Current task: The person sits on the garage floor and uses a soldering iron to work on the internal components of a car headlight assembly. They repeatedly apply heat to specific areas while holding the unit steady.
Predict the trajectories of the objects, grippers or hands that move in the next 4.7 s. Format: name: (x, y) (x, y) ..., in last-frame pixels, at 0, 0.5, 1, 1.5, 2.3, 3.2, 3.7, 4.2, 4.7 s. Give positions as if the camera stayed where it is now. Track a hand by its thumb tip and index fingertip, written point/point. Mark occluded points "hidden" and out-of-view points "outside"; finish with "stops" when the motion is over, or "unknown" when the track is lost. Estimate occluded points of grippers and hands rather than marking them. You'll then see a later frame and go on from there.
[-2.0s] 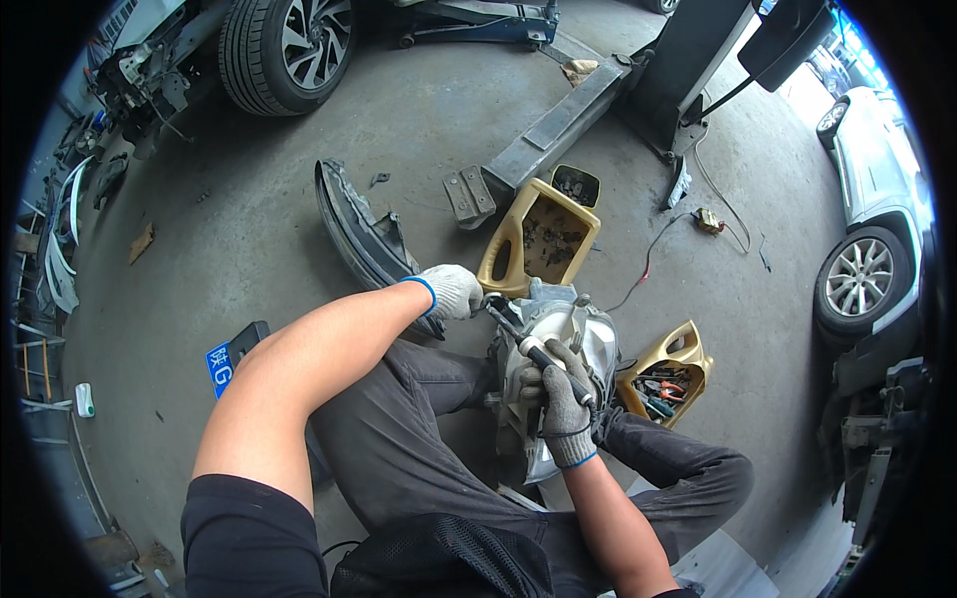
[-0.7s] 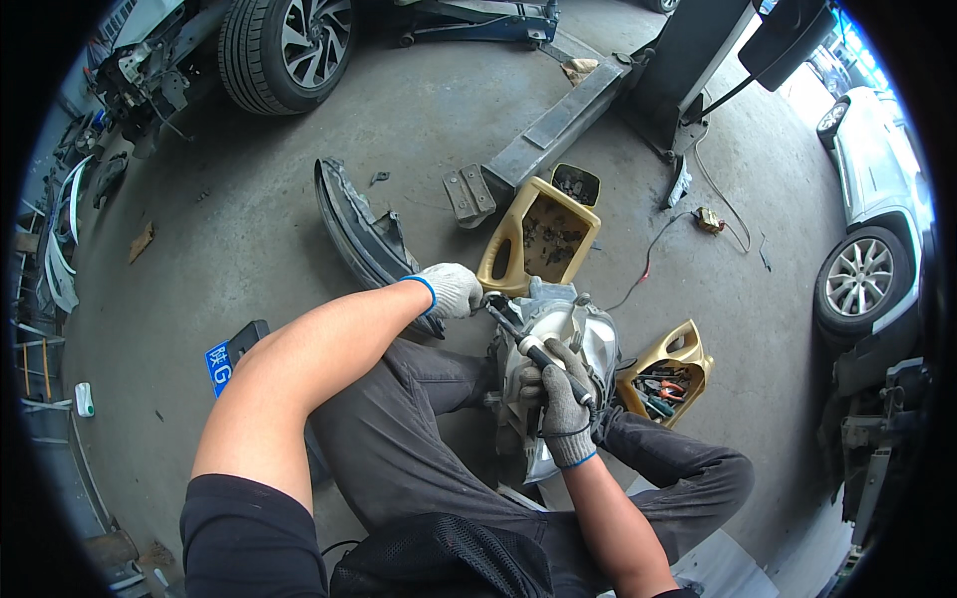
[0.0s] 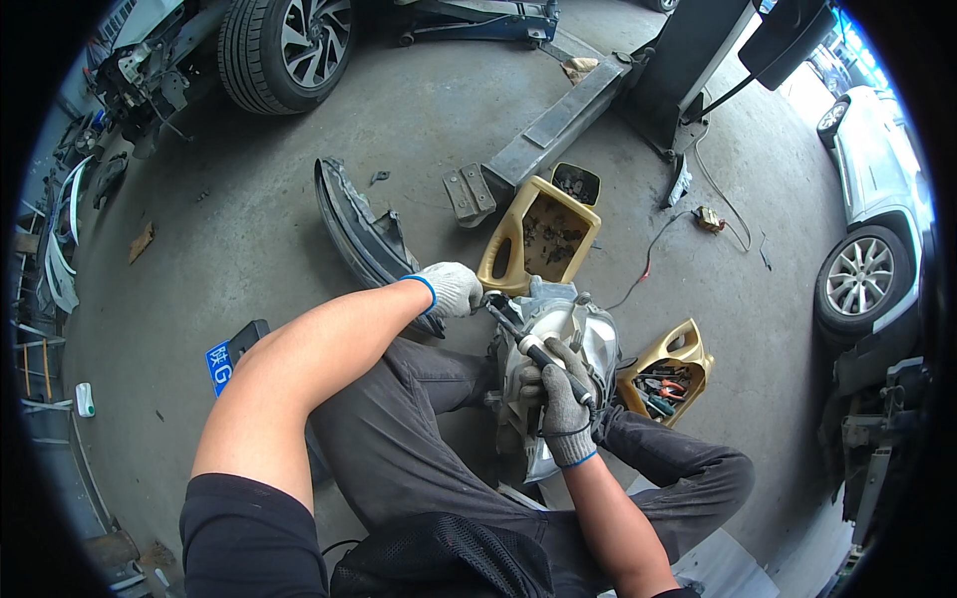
soldering iron with black and white handle: (535, 351) (535, 351) (534, 356) (524, 359) (518, 362) (514, 363) stops
right hand: (549, 368)/(548, 340) (550, 366)/(545, 343) (547, 384)/(552, 350) (530, 387)/(530, 353) (519, 393)/(518, 356) (513, 395)/(513, 358) (509, 397)/(510, 361) (505, 400)/(506, 366) (504, 402)/(504, 367)

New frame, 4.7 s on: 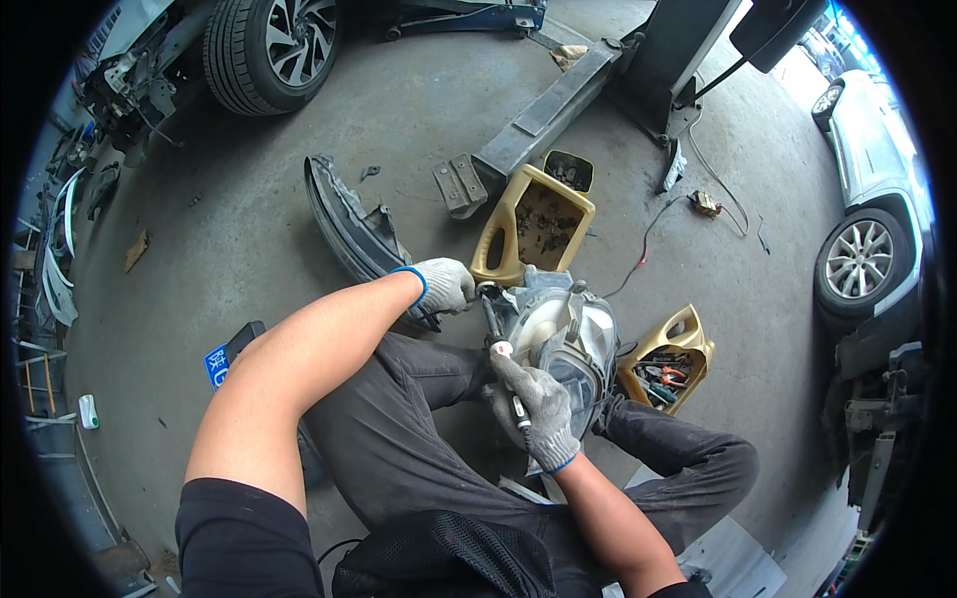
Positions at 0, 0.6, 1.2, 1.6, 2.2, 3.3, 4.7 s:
soldering iron with black and white handle: (502, 356) (501, 356) (501, 356) (504, 356) (547, 325) (640, 322) (821, 247)
silver-grey car headlight assembly: (553, 356) (553, 356) (553, 356) (552, 355) (549, 361) (576, 344) (561, 376)
left hand: (459, 309)/(464, 305) (459, 309)/(463, 305) (458, 310)/(461, 308) (458, 309)/(463, 307) (422, 260)/(420, 254) (503, 289)/(509, 297) (511, 300)/(503, 303)
right hand: (501, 395)/(499, 359) (500, 394)/(498, 360) (501, 394)/(497, 361) (501, 395)/(500, 360) (531, 361)/(527, 330) (622, 322)/(650, 305) (810, 248)/(820, 218)

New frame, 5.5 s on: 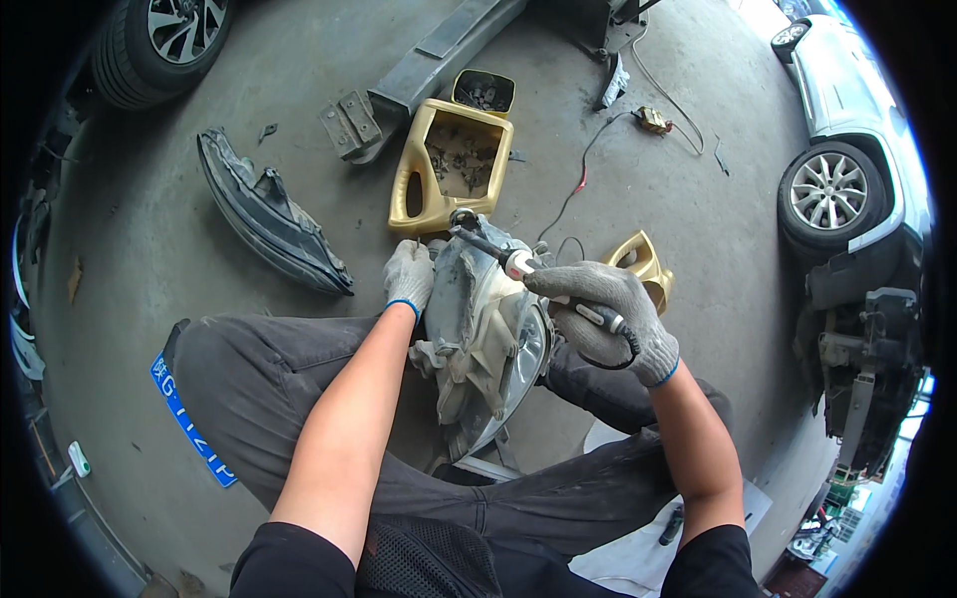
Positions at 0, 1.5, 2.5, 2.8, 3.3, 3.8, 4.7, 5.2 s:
soldering iron with black and white handle: (532, 274) (545, 259) (554, 243) (552, 241) (550, 242) stops
right hand: (568, 312)/(539, 278) (584, 295)/(556, 267) (600, 237)/(581, 227) (601, 237)/(577, 227) (596, 237)/(569, 231) (595, 244)/(571, 233) (594, 244)/(567, 235) (584, 248)/(567, 235)

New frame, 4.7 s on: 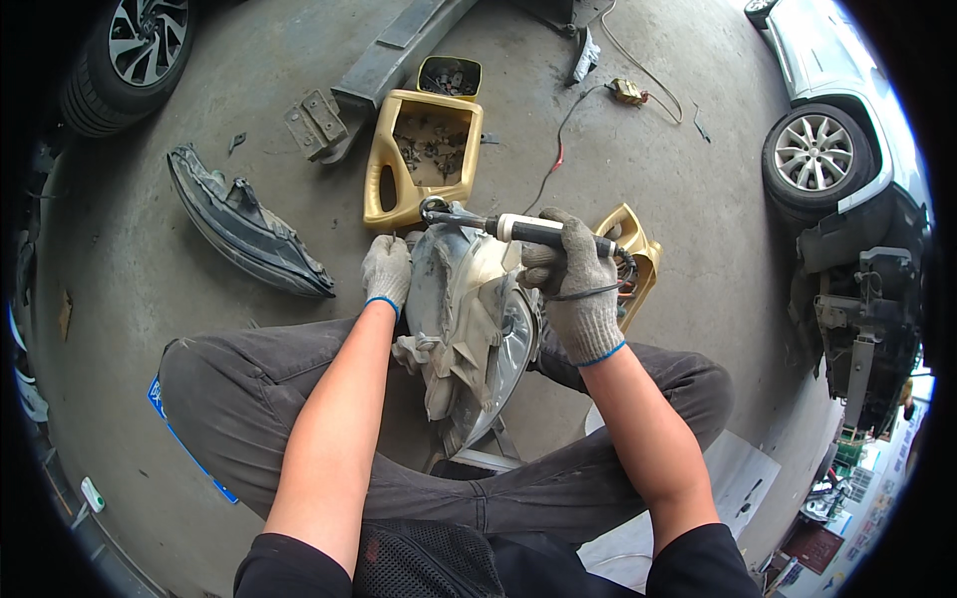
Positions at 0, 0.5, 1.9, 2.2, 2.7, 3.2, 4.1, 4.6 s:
right hand: (572, 221)/(544, 215) (561, 226)/(543, 214) (555, 232)/(544, 215) (550, 226)/(541, 212) (553, 211)/(539, 201) stops

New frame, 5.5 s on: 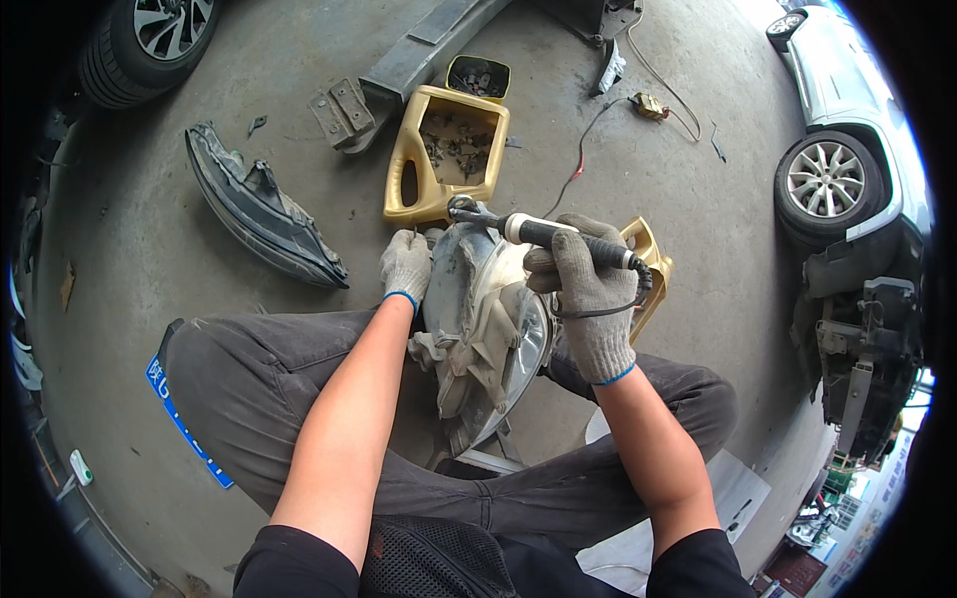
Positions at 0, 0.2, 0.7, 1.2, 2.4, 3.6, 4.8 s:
soldering iron with black and white handle: (532, 232) (538, 232) (555, 256) (582, 268) (553, 207) (545, 207) (547, 264)
right hand: (560, 234)/(561, 224) (569, 237)/(569, 223) (599, 304)/(577, 257) (634, 314)/(613, 300) (581, 219)/(576, 198) (574, 219)/(584, 200) (600, 296)/(597, 272)

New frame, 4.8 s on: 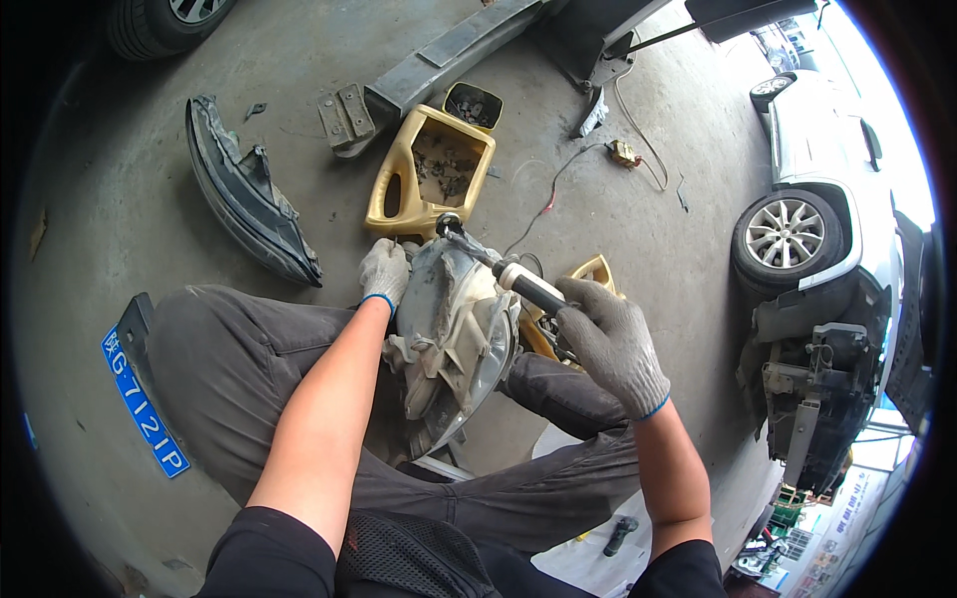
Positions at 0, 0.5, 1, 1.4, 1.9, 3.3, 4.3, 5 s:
right hand: (567, 314)/(564, 295) (553, 302)/(546, 291) (548, 304)/(538, 296) (554, 302)/(545, 294) (551, 300)/(543, 291) (554, 303)/(541, 294) (551, 303)/(537, 292) (555, 309)/(539, 297)

